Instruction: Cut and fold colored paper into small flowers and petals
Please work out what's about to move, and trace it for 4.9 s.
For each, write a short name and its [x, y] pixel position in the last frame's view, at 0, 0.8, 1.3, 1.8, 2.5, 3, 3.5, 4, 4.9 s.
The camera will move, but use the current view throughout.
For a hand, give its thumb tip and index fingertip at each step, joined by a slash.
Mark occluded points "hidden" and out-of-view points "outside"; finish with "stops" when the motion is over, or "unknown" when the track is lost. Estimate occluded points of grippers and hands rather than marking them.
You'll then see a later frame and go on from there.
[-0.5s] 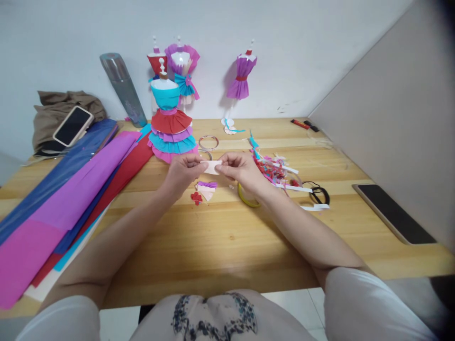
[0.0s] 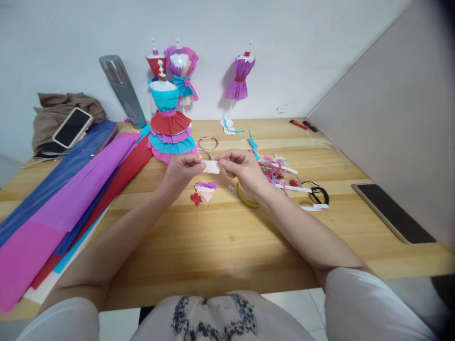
pale pink crepe paper piece: [211, 167] [212, 167] [211, 169] [212, 170] [211, 170] [212, 168] [212, 159] stops
left hand: [208, 165]/[206, 169] [209, 163]/[209, 159] [210, 157]/[209, 162] [214, 163]/[211, 165] [216, 163]/[212, 168] [208, 165]/[208, 169] [209, 162]/[211, 161] [212, 159]/[208, 159] [210, 162]/[202, 162]

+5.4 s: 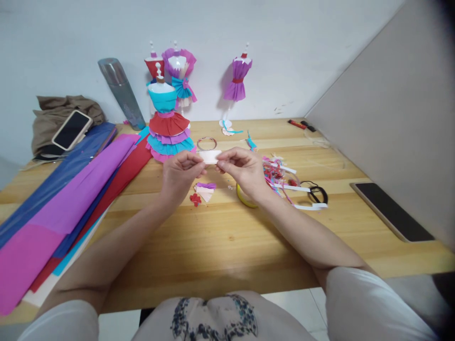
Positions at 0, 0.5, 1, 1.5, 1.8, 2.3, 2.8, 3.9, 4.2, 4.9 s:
pale pink crepe paper piece: [210, 157] [210, 156] [210, 158] [211, 158] [210, 159] [209, 160] [208, 159] [208, 163] [208, 164] [213, 173]
left hand: [207, 164]/[201, 164] [203, 161]/[205, 158] [203, 162]/[203, 161] [206, 162]/[204, 162] [205, 162]/[204, 161] [201, 162]/[206, 160] [200, 161]/[206, 161] [199, 163]/[204, 167] [202, 163]/[202, 167] [213, 175]/[210, 178]
right hand: [215, 163]/[217, 161] [215, 163]/[213, 159] [217, 162]/[216, 163] [216, 163]/[218, 161] [216, 163]/[215, 160] [217, 162]/[211, 160] [216, 162]/[210, 160] [215, 165]/[214, 168] [215, 165]/[216, 167] [213, 174]/[216, 177]

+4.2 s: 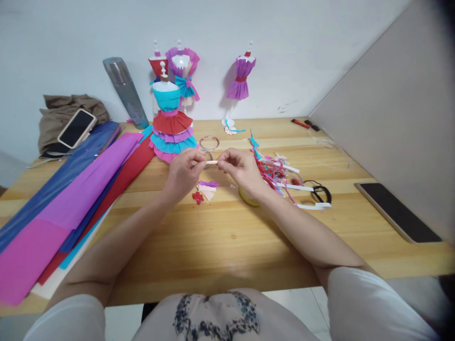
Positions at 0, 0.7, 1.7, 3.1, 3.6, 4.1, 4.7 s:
pale pink crepe paper piece: [211, 162] [216, 171] [210, 182] [210, 180] [212, 173] stops
left hand: [205, 161]/[205, 165] [215, 173]/[212, 176] [215, 178]/[211, 182] [219, 178]/[216, 181] [220, 172]/[214, 175] [220, 172]/[214, 173] [217, 170]/[213, 170]
right hand: [218, 163]/[219, 166] [216, 172]/[219, 175] [211, 178]/[218, 179] [216, 176]/[214, 175] [215, 170]/[217, 174] [217, 170]/[217, 173] [219, 167]/[218, 172]

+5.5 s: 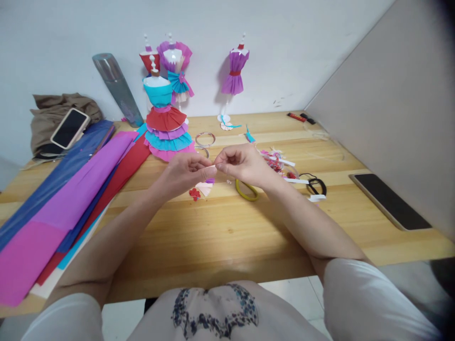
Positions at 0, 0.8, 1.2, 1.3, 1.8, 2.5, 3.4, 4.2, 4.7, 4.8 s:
pale pink crepe paper piece: [212, 167] [212, 168] [212, 168] [212, 168] [204, 171] [206, 169] [213, 171] [207, 172] [201, 170] [199, 174]
left hand: [217, 170]/[213, 173] [214, 171]/[208, 179] [214, 171]/[208, 177] [213, 170]/[207, 177] [213, 176]/[209, 177] [212, 182]/[210, 171] [211, 175]/[211, 179] [211, 176]/[208, 179] [197, 161]/[199, 165] [202, 167]/[203, 170]
right hand: [216, 168]/[220, 171] [211, 174]/[216, 173] [212, 172]/[217, 173] [213, 171]/[216, 173] [211, 172]/[216, 174] [212, 170]/[220, 171] [208, 174]/[213, 173] [209, 174]/[215, 175] [208, 172]/[213, 174] [205, 175]/[211, 177]

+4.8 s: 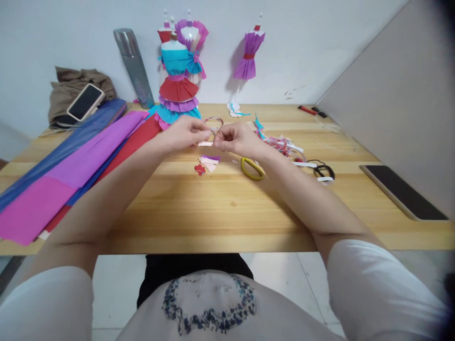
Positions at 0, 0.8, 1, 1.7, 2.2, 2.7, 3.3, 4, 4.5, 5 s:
pale pink crepe paper piece: [205, 144] [197, 160] [196, 157] [199, 161] [201, 164] [200, 162] [200, 164] [200, 161] [195, 154] [201, 159]
pale pink fan-shaped paper petal: [210, 166] [210, 166] [208, 165] [198, 174] [201, 171] [200, 166] [200, 170] [201, 169] [208, 157] [205, 163]
left hand: [209, 137]/[210, 140] [200, 159]/[196, 168] [199, 157]/[197, 164] [199, 161]/[196, 171] [201, 163]/[203, 173] [199, 165]/[201, 172] [200, 162]/[203, 171] [201, 162]/[200, 171] [197, 155]/[199, 165] [203, 160]/[203, 171]
right hand: [212, 145]/[218, 148] [209, 164]/[210, 161] [210, 162]/[211, 164] [201, 172]/[200, 176] [205, 167]/[205, 171] [205, 166]/[206, 168] [206, 166]/[205, 170] [206, 166]/[206, 168] [202, 166]/[207, 165] [199, 173]/[203, 172]

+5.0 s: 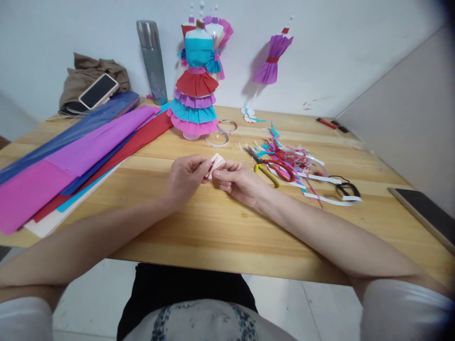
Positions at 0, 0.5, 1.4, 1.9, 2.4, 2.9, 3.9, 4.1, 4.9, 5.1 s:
pale pink crepe paper piece: [214, 159] [216, 161] [218, 162] [220, 164] [217, 163] [218, 168] [210, 170] [210, 168] [213, 165] [214, 166]
left hand: [216, 160]/[215, 173] [218, 164]/[220, 174] [220, 167]/[221, 180] [219, 168]/[222, 180] [210, 167]/[215, 176] [217, 171]/[211, 181] [215, 172]/[211, 178] [215, 170]/[213, 177] [216, 165]/[213, 173] [217, 166]/[213, 175]
right hand: [211, 174]/[214, 173] [211, 173]/[214, 174] [210, 173]/[212, 174] [210, 174]/[213, 175] [210, 178]/[211, 151] [214, 174]/[213, 173] [214, 169]/[217, 172] [215, 169]/[215, 172] [217, 167]/[220, 171] [218, 166]/[223, 171]

